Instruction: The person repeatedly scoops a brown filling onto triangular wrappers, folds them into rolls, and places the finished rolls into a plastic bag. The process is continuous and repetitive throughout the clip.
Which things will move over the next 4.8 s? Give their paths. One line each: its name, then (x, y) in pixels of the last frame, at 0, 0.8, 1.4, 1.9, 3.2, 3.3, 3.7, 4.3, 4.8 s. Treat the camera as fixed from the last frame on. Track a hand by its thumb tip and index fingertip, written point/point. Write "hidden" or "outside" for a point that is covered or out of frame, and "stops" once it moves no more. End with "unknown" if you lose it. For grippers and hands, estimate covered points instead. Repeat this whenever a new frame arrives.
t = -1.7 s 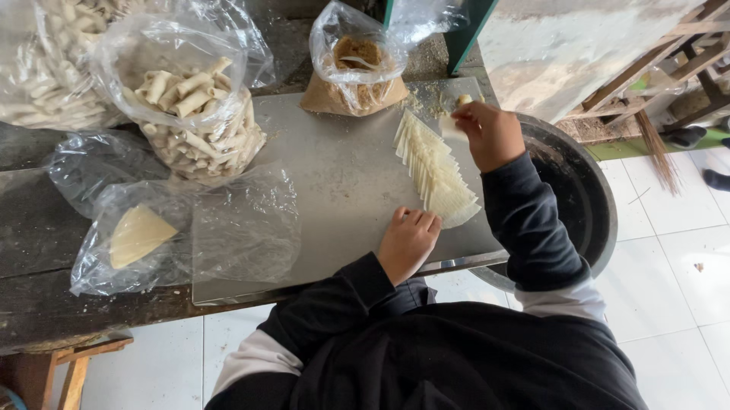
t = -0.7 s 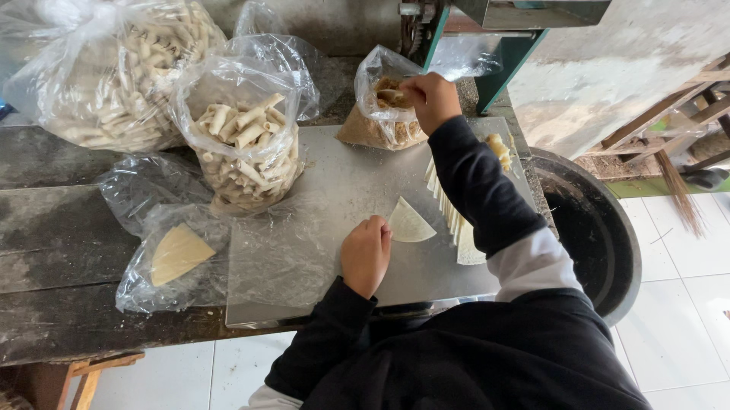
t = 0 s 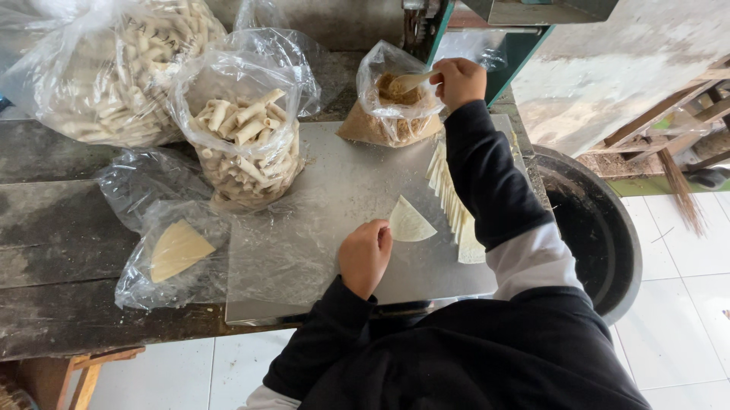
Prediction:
small pale plastic spoon: (411, 81) (418, 217) (421, 230) (442, 117) (392, 91) stops
triangular pastry wrapper: (408, 222) (408, 222) (407, 222) (410, 222) (403, 218) (404, 218) (402, 215) stops
left hand: (388, 230)/(386, 226) (387, 231)/(385, 222) (387, 229)/(384, 219) (390, 228)/(388, 220) (398, 243)/(400, 234) (398, 243)/(400, 234) (400, 233)/(395, 233) (398, 227)/(391, 225) (394, 213)/(392, 213)
right hand: (443, 61)/(433, 64) (449, 209)/(441, 209) (453, 246)/(445, 238) (474, 139)/(465, 131) (411, 239)/(410, 228) (411, 240)/(408, 229) (410, 233)/(405, 227) (406, 220)/(407, 217) (400, 213)/(410, 207)

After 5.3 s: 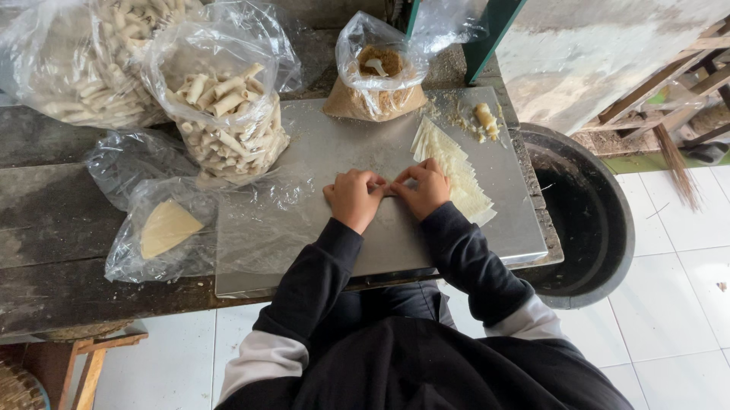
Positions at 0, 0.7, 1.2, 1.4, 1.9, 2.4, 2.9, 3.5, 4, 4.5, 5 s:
small pale plastic spoon: (375, 66) (375, 66) (375, 66) (375, 66) (375, 66) (375, 66) (375, 66) (379, 69) (373, 63) (390, 62) (424, 107)
triangular pastry wrapper: (388, 188) (388, 166) (381, 146) (263, 65) hidden hidden hidden hidden hidden hidden hidden
triangular pastry wrapper: hidden hidden hidden hidden (460, 212) (458, 205) (444, 166) (397, 202) stops
left hand: (383, 189)/(381, 189) (385, 152)/(372, 148) (384, 147)/(372, 147) (261, 75)/(245, 81) (421, 222)/(423, 212) (443, 218)/(441, 210) (413, 216)/(412, 209) (382, 210)/(373, 205) (387, 208)/(376, 197) (377, 206)/(373, 204) (374, 210)/(371, 203)
right hand: (393, 188)/(400, 185) (391, 151)/(400, 142) (471, 180)/(474, 176) (487, 196)/(489, 193) (459, 231)/(457, 224) (462, 205)/(463, 203) (433, 154)/(431, 150) (400, 86)/(383, 67) (385, 60)/(385, 60) (419, 45)/(407, 50) (463, 102)/(451, 104)

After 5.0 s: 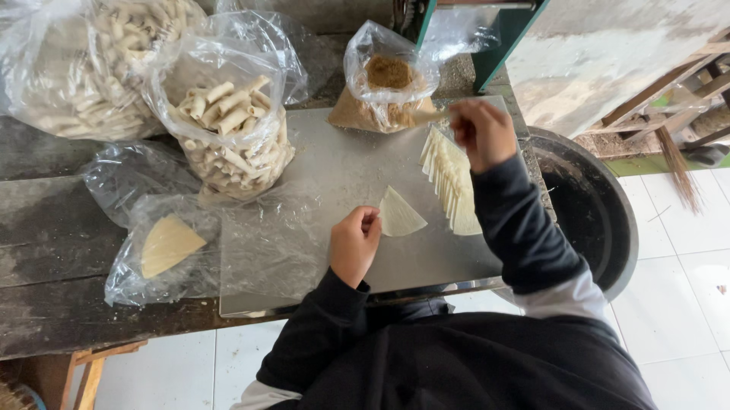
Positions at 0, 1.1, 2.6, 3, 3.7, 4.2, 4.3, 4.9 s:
small pale plastic spoon: (431, 115) (412, 221) (388, 75) stops
triangular pastry wrapper: (399, 215) (396, 212) (399, 211) (392, 203) (390, 199) (391, 204) stops
right hand: (470, 108)/(457, 110) (447, 242)/(434, 233) (417, 218)/(420, 214) (399, 225)/(395, 215) (392, 212)/(396, 206) (395, 217)/(397, 210) (393, 214)/(397, 208) (397, 213)/(401, 202)

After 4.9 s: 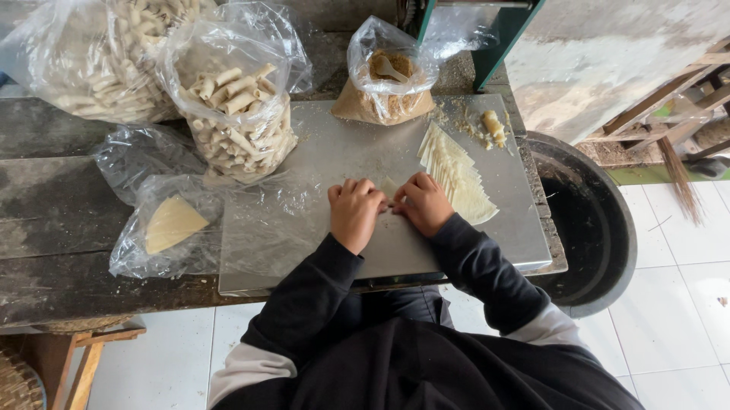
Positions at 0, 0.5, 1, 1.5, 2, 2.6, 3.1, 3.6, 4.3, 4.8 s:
triangular pastry wrapper: (390, 202) (389, 194) (388, 182) (384, 179) (227, 51) hidden hidden hidden hidden hidden
triangular pastry wrapper: hidden hidden hidden hidden (464, 211) (461, 201) (471, 150) (405, 187) stops
left hand: (384, 202)/(382, 203) (386, 192)/(381, 193) (381, 175)/(373, 165) (387, 180)/(379, 172) (219, 67)/(212, 77) (444, 229)/(449, 219) (446, 238)/(448, 223) (383, 194)/(370, 187) (397, 196)/(387, 195) (389, 190)/(384, 186)
right hand: (396, 209)/(400, 199) (395, 193)/(401, 188) (392, 171)/(400, 167) (432, 146)/(437, 149) (483, 203)/(486, 201) (470, 205)/(470, 202) (461, 134)/(461, 135) (414, 88)/(423, 81) (383, 70)/(385, 65) (404, 58)/(407, 59)

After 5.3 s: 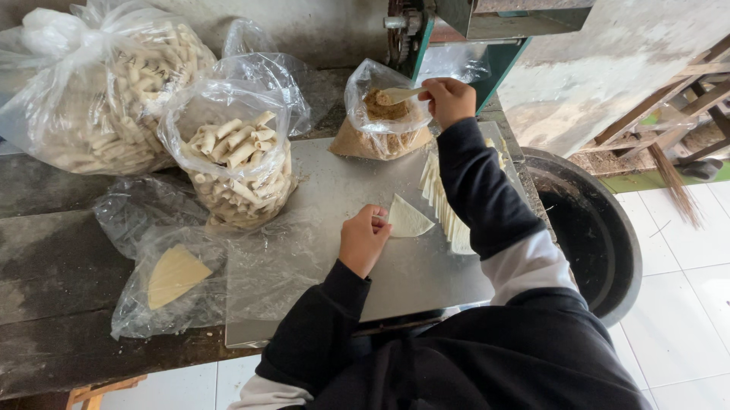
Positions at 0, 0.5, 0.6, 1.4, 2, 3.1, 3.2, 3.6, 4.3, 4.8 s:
small pale plastic spoon: (399, 95) (420, 195) (415, 210) (420, 225) (389, 108) stops
left hand: (389, 225)/(384, 213) (384, 223)/(379, 213) (384, 224)/(378, 213) (384, 222)/(378, 211) (390, 224)/(388, 210) (399, 225)/(397, 217) (400, 226)/(398, 217) (397, 232)/(396, 227) (393, 210)/(390, 208) (388, 213)/(386, 211)
right hand: (429, 80)/(423, 83) (456, 182)/(447, 183) (445, 195)/(437, 197) (452, 242)/(445, 235) (402, 125)/(393, 98) (408, 228)/(412, 218) (410, 230)/(406, 221) (408, 238)/(403, 223) (399, 214)/(404, 205) (400, 207)/(402, 205)

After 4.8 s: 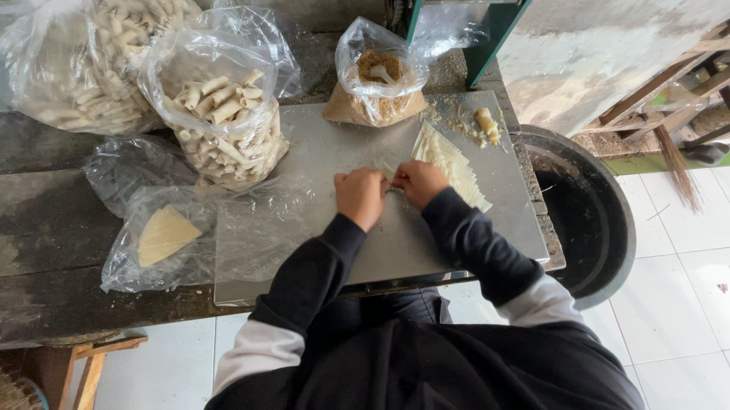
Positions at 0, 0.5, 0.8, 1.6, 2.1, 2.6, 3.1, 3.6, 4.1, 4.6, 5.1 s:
small pale plastic spoon: (381, 73) (381, 73) (381, 73) (381, 73) (381, 73) (381, 73) (381, 73) (381, 73) (379, 70) (396, 69) (414, 136)
triangular pastry wrapper: (390, 182) (391, 179) (390, 190) (384, 223) (388, 204) (328, 121) hidden hidden hidden hidden hidden
triangular pastry wrapper: hidden hidden hidden hidden hidden (453, 197) (430, 181) (404, 198) stops
left hand: (383, 186)/(381, 184) (388, 184)/(383, 188) (381, 194)/(382, 199) (382, 219)/(372, 209) (391, 194)/(383, 189) (323, 132)/(310, 137) (312, 136)/(301, 125) (391, 207)/(378, 200) (386, 203)/(381, 198) (386, 212)/(383, 203) (384, 209)/(380, 201)
right hand: (396, 181)/(398, 179) (396, 188)/(400, 182) (398, 197)/(398, 191) (395, 219)/(402, 215) (422, 180)/(429, 177) (458, 203)/(460, 201) (424, 175)/(417, 171) (427, 101)/(433, 83) (388, 80)/(386, 73) (425, 52)/(415, 56) (461, 130)/(447, 132)

